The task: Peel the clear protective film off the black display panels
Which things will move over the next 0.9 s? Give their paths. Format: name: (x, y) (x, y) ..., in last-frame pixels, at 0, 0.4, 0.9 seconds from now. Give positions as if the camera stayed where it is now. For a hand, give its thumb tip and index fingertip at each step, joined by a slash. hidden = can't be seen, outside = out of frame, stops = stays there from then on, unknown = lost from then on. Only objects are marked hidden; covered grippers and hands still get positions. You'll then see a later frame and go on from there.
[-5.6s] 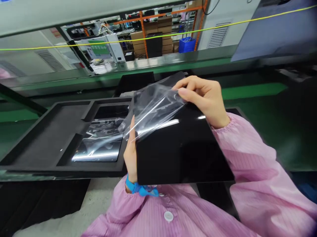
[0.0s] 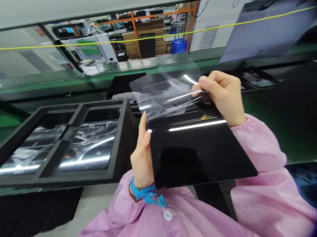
black display panel: (196, 142) (192, 136) (189, 143)
clear protective film: (168, 91) (175, 87) (163, 95)
left hand: (146, 129)/(144, 113) (150, 131)/(142, 110) (150, 129)/(152, 117)
right hand: (198, 81)/(206, 92) (196, 78)/(209, 89) (183, 91)/(189, 101)

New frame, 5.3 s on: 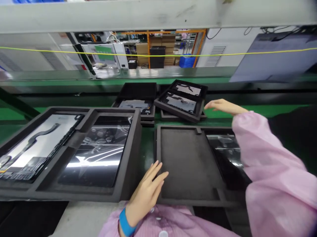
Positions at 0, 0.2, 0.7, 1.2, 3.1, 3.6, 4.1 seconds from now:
black display panel: (229, 158) (233, 160) (253, 160) (198, 144) (188, 178) (188, 182) (193, 169)
clear protective film: hidden hidden hidden hidden (175, 168) (174, 169) (179, 136)
left hand: (160, 182)/(169, 173) (164, 185)/(173, 176) (179, 178)/(181, 163) (183, 170)/(186, 155) (155, 182)/(148, 153) (154, 183)/(149, 155) (150, 151)/(148, 138)
right hand: (203, 106)/(203, 107) (214, 165)/(219, 167) (253, 137)/(250, 150) unknown

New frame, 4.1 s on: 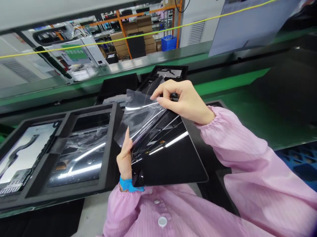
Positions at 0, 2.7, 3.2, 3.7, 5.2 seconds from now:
black display panel: (166, 145) (80, 144) (77, 150) (77, 150) hidden
black foam tray: (208, 142) (208, 142) (201, 145) (216, 101) hidden
left hand: (131, 140)/(128, 128) (103, 143)/(101, 127) (151, 179)/(160, 162) (167, 140)/(156, 122) unknown

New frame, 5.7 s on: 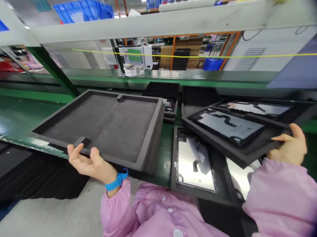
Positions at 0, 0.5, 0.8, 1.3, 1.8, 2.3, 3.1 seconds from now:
black display panel: (225, 126) (225, 126) (225, 126) (198, 147) (198, 149) (215, 145) (207, 159)
black foam tray: (243, 124) (242, 166) (232, 162) stops
left hand: (99, 151)/(83, 146) (136, 177)/(127, 182) (187, 175)/(193, 168) (182, 170)/(177, 163) (180, 167)/(175, 154) (180, 168)/(176, 153) (207, 156)/(194, 134)
right hand: (278, 141)/(296, 131) (233, 191)/(245, 186) (213, 193)/(204, 180) (181, 163)/(178, 155) (181, 168)/(179, 156) (205, 148)/(198, 143) (202, 108)/(197, 111)

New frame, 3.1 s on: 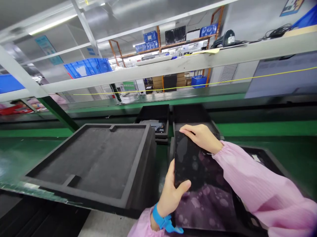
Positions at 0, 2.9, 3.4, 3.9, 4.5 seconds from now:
black display panel: (203, 181) (194, 185) (190, 189) (212, 184) (230, 175)
clear protective film: (201, 178) (186, 152) (184, 140) (186, 136) (180, 133)
right hand: (181, 130)/(179, 133) (200, 148)/(209, 155) (201, 131)/(210, 139) (209, 130)/(218, 139) (198, 130)/(208, 140)

